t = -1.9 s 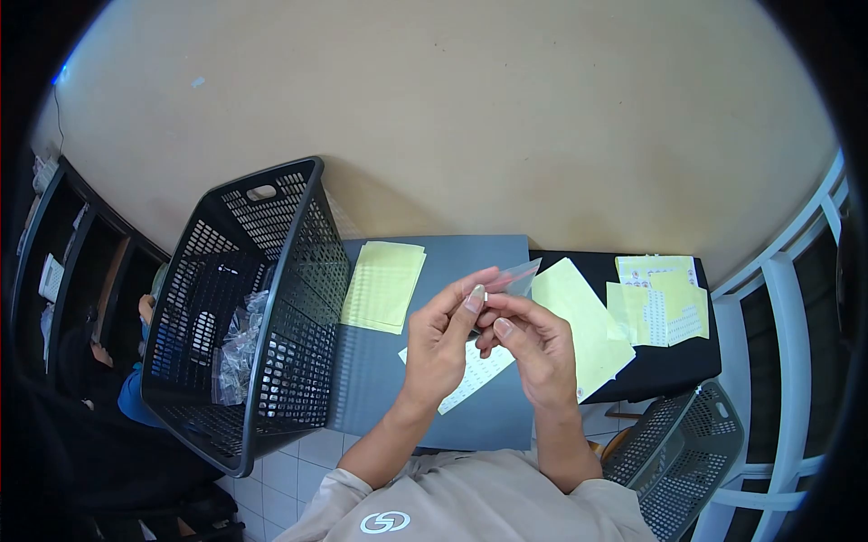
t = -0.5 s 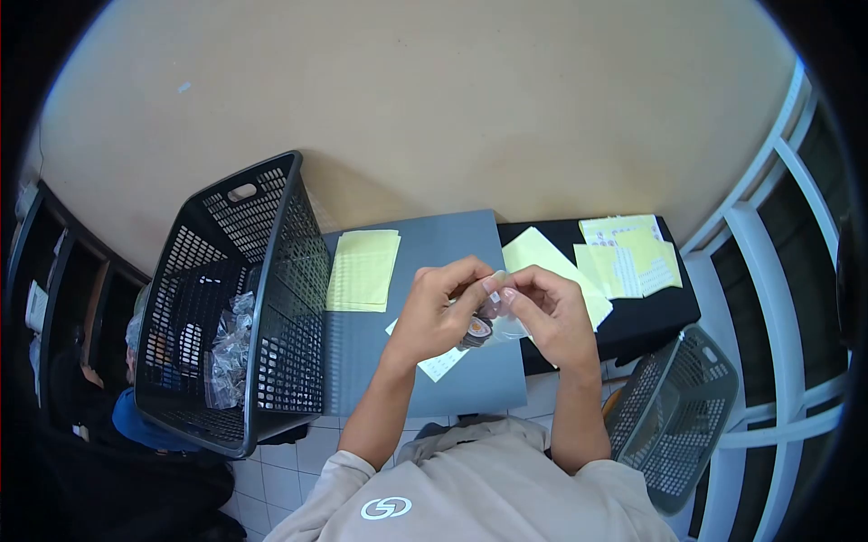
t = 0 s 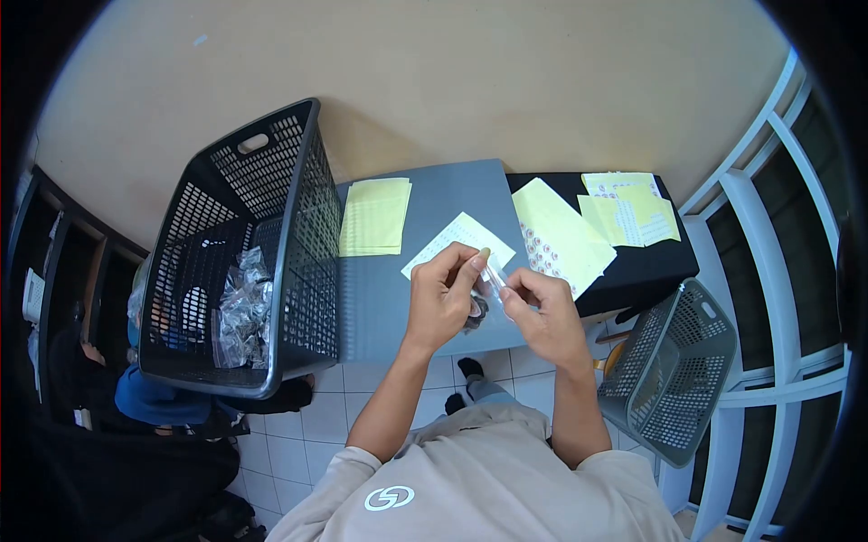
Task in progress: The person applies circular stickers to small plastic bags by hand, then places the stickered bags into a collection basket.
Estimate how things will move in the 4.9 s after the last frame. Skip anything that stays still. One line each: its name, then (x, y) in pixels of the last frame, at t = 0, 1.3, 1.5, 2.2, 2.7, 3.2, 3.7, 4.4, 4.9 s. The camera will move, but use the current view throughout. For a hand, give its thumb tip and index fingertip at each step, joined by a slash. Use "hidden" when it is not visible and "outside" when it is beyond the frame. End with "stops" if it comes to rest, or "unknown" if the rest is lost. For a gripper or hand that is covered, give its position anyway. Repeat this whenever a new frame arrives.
small clear zip bag of dark pieces: (483, 295) (545, 361) (530, 372) (529, 363) (548, 348) (621, 307) (683, 292) (686, 366) (616, 413)
small white rectangular label: (486, 275) hidden hidden (508, 340) (541, 311) (620, 274) (679, 277) hidden hidden
left hand: (484, 260)/(486, 267) (530, 342)/(518, 326) (506, 352)/(497, 331) (514, 365)/(512, 355) (543, 329)/(540, 336) (618, 294)/(614, 299) (679, 302)/(683, 291) (650, 322)/(653, 311) (612, 301)/(610, 295)
right hand: (505, 297)/(508, 301) (535, 364)/(541, 349) (523, 380)/(532, 360) (523, 382)/(530, 357) (554, 346)/(556, 328) (633, 294)/(628, 288) (688, 292)/(684, 288) (690, 371)/(688, 368) (616, 414)/(618, 414)

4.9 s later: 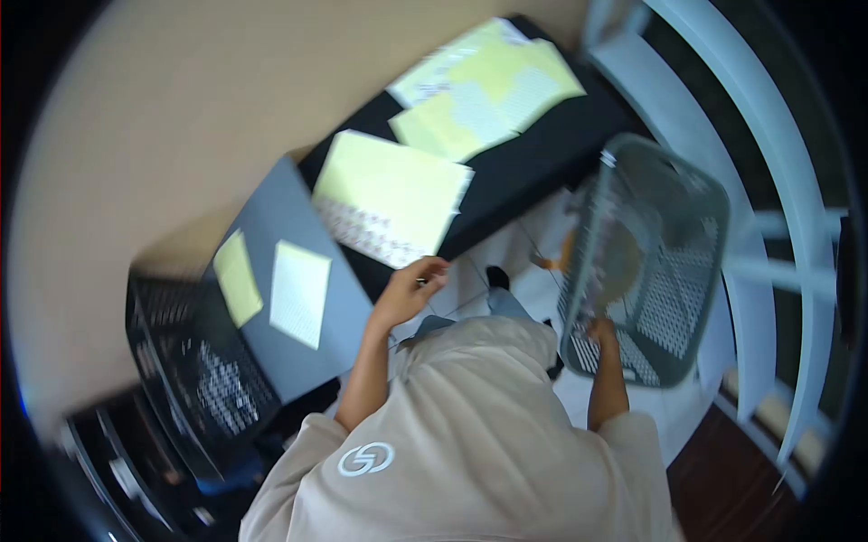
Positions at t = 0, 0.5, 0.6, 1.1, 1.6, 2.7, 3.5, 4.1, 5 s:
small clear zip bag of dark pieces: hidden hidden hidden hidden hidden (147, 407) (223, 365) (271, 352) (282, 335)
left hand: (445, 279)/(445, 266) (344, 281)/(345, 271) (316, 296)/(315, 287) (236, 511)/(225, 491) (183, 417)/(181, 412) (138, 432)/(135, 426) (211, 359)/(200, 349) (268, 343)/(271, 343) (269, 347)/(274, 341)
right hand: (583, 329)/(589, 324) (625, 249)/(621, 245) (620, 219)/(617, 215) (407, 231)/(410, 232) (351, 280)/(366, 265) (359, 299)/(375, 286) (224, 358)/(220, 346) (269, 343)/(272, 339) (383, 215)/(387, 210)

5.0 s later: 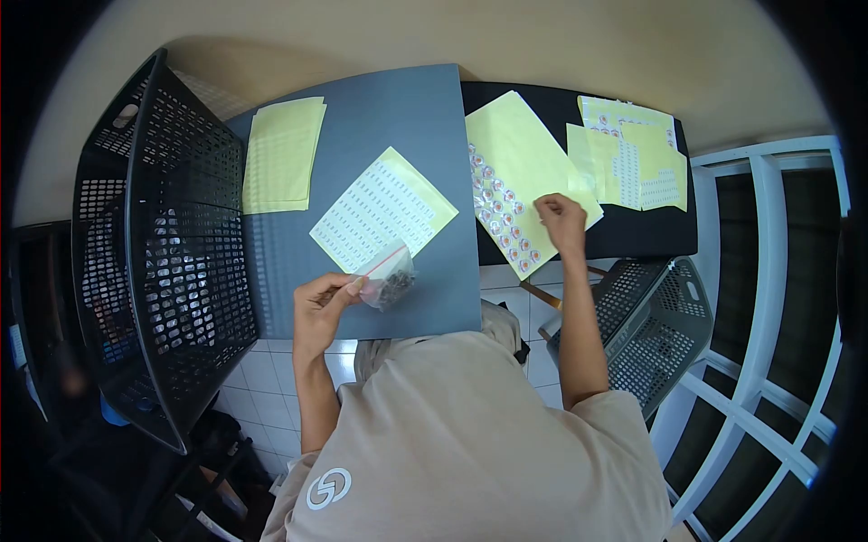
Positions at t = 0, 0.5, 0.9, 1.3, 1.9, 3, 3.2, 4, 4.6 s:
small clear zip bag of dark pieces: (385, 276) (394, 272) (382, 261) (368, 230) (291, 122) (282, 117) (295, 120) (291, 134) (318, 139)
round printed sticker: hidden hidden hidden (530, 208) (380, 142) (305, 143) (319, 150) (340, 162) (332, 155)
left hand: (354, 284)/(363, 278) (361, 278)/(367, 267) (341, 251)/(346, 242) (325, 221)/(353, 197) (215, 131)/(279, 64) (291, 130)/(277, 52) (298, 134)/(293, 60) (251, 143)/(296, 68) (303, 158)/(293, 87)
right hand: (537, 205)/(540, 202) (527, 207)/(528, 209) (528, 205)/(529, 208) (532, 202)/(530, 208) (537, 240)/(410, 153) (461, 260)/(352, 159) (407, 255)/(360, 164) (352, 165)/(359, 167) (359, 156)/(394, 144)

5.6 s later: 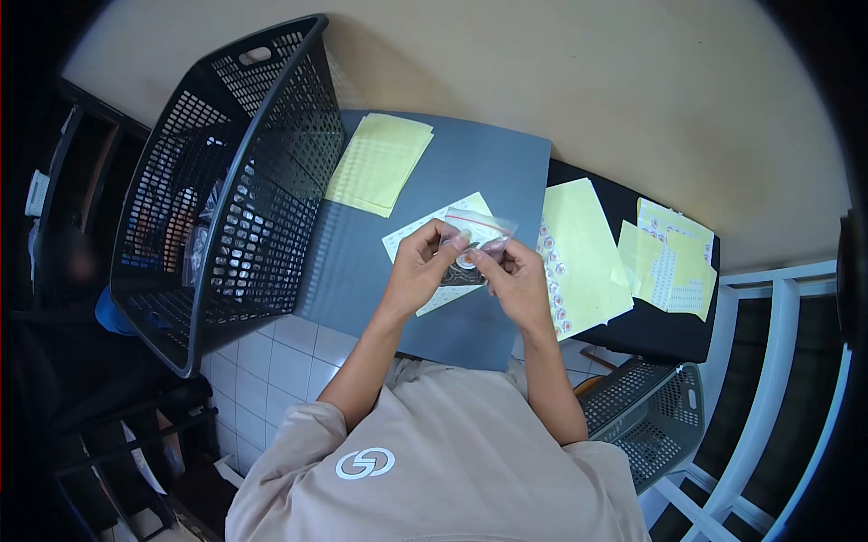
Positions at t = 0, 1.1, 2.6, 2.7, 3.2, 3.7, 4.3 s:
small clear zip bag of dark pieces: (472, 248) (458, 302) (423, 253) (423, 247) (410, 241) (424, 204) (426, 196)
round printed sticker: (467, 259) (456, 302) (424, 264) (422, 263) (413, 257) hidden hidden
small white rectangular label: hidden hidden (476, 206) (463, 202) (454, 181) (409, 215) (404, 205)
left hand: (460, 240)/(459, 244) (456, 290)/(463, 286) (413, 252)/(415, 250) (411, 246)/(419, 239) (377, 221)/(400, 214) (384, 208)/(424, 189) (388, 205)/(426, 180)
right hand: (481, 250)/(478, 256) (521, 271)/(532, 257) (454, 258)/(484, 213) (430, 259)/(463, 205) (425, 251)/(462, 189) (416, 222)/(423, 217) (414, 205)/(421, 207)

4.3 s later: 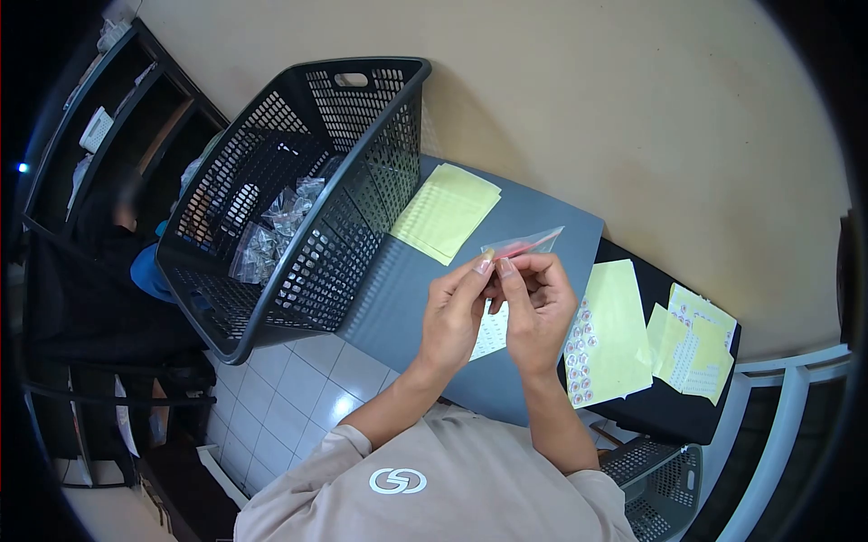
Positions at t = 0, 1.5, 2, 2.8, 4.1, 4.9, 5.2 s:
small clear zip bag of dark pieces: (515, 259) (472, 345) (419, 386) outside hidden hidden hidden
left hand: (484, 260)/(516, 245) (478, 302)/(480, 312) (418, 389)/(417, 379) (526, 495)/(540, 483) (493, 500)/(489, 492) (187, 481)/(191, 451) (195, 226)/(201, 222)
right hand: (504, 265)/(507, 267) (497, 337)/(499, 344) (450, 390)/(451, 396) outside (555, 493)/(549, 495) (631, 432)/(629, 429) (557, 378)/(566, 378)

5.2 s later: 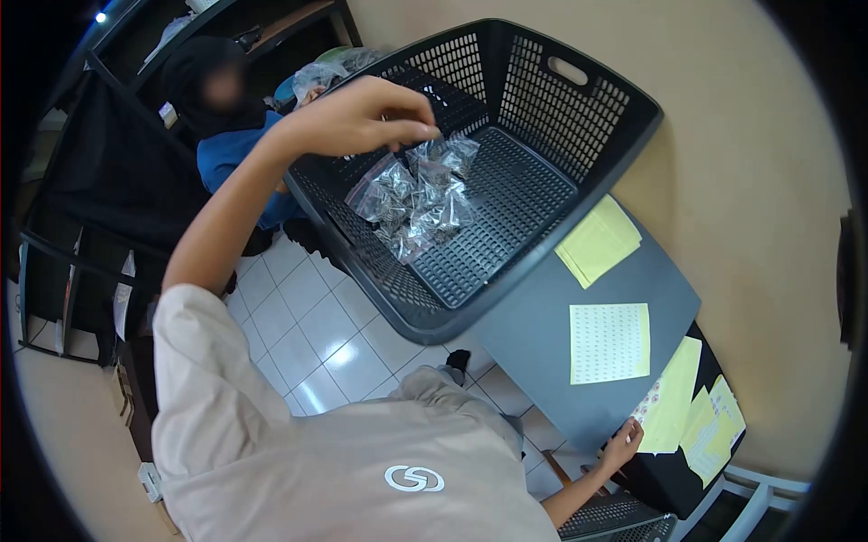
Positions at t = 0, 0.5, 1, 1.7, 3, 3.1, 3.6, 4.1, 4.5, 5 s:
small clear zip bag of dark pieces: hidden hidden (451, 166) (607, 113) (759, 330) (765, 317) (747, 310) (752, 341) (741, 342) (753, 307)
left hand: (427, 136)/(426, 135) (436, 164)/(428, 153) (459, 157)/(454, 155) (606, 100)/(602, 93) (761, 316)/(757, 304) (764, 328)/(761, 314) (756, 304)/(749, 297) (767, 334)/(758, 337) (761, 333)/(749, 334) (765, 297)/(758, 293)
right hand: (630, 422)/(632, 423) (623, 406)/(630, 415) (625, 406)/(628, 418) (648, 403)/(652, 411) (775, 338)/(774, 331) (771, 324)/(770, 316) (765, 327)/(771, 310) (768, 344)/(769, 339) (755, 369)/(757, 364) (659, 399)/(665, 399)

